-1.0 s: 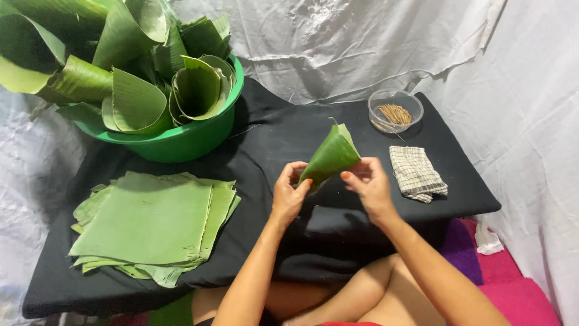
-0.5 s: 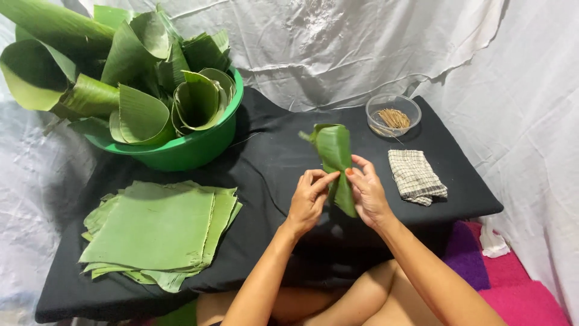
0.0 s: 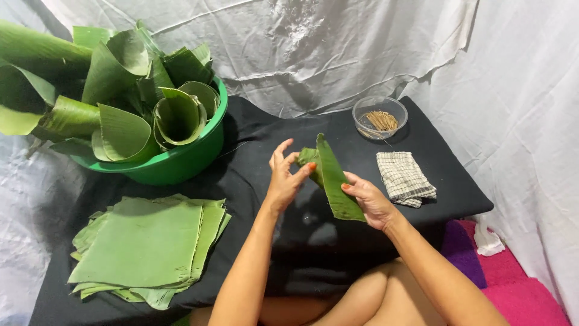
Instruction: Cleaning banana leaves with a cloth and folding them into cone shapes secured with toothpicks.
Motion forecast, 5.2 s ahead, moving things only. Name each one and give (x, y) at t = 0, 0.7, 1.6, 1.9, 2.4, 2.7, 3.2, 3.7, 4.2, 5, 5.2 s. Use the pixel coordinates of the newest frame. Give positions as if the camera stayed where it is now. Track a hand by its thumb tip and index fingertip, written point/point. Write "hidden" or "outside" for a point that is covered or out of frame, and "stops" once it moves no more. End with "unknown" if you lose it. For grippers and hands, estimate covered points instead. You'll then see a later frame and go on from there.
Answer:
folded banana leaf cone: (331, 177) (323, 168) (328, 123) (326, 126) (322, 128) (322, 127) (320, 130) (323, 130) (328, 133) (325, 142) (323, 144)
wooden toothpick: hidden hidden hidden hidden hidden hidden (340, 131) (345, 136) (348, 140) (344, 149) (342, 152)
left hand: (315, 165)/(310, 158) (318, 163)/(312, 162) (338, 128)/(322, 123) (333, 132)/(320, 130) (330, 133)/(315, 133) (331, 131)/(318, 132) (332, 133)/(319, 135) (339, 133)/(318, 128) (342, 138)/(321, 132) (337, 148)/(320, 138) (336, 151)/(318, 140)
right hand: (343, 185)/(335, 172) (340, 181)/(339, 162) (375, 116)/(374, 111) (369, 136)/(370, 133) (374, 117)/(376, 118) (359, 122)/(354, 117) (348, 131)/(342, 127) (351, 137)/(346, 133) (350, 140)/(350, 135) (343, 148)/(345, 143) (340, 150)/(344, 147)

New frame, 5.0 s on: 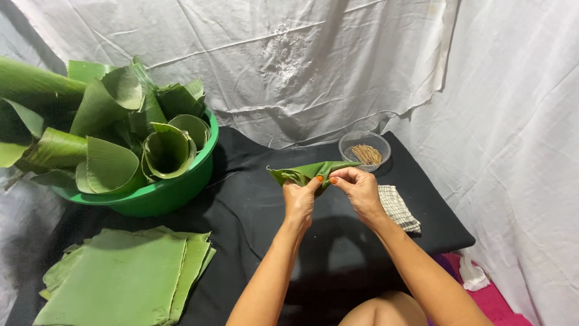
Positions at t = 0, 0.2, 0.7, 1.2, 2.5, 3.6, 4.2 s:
folded banana leaf cone: (309, 173) (308, 176) (293, 193) (285, 206) (166, 253) (58, 181) (46, 171)
left hand: (322, 179)/(305, 169) (320, 182)/(303, 171) (305, 206)/(292, 187) (268, 226)/(263, 205) (77, 274)/(109, 253) (7, 215)/(20, 198) (43, 191)/(50, 186)
right hand: (327, 180)/(328, 175) (324, 182)/(328, 179) (334, 200)/(334, 190) (333, 216)/(332, 205) (225, 246)/(225, 232) (118, 171)/(116, 145) (102, 175)/(91, 153)

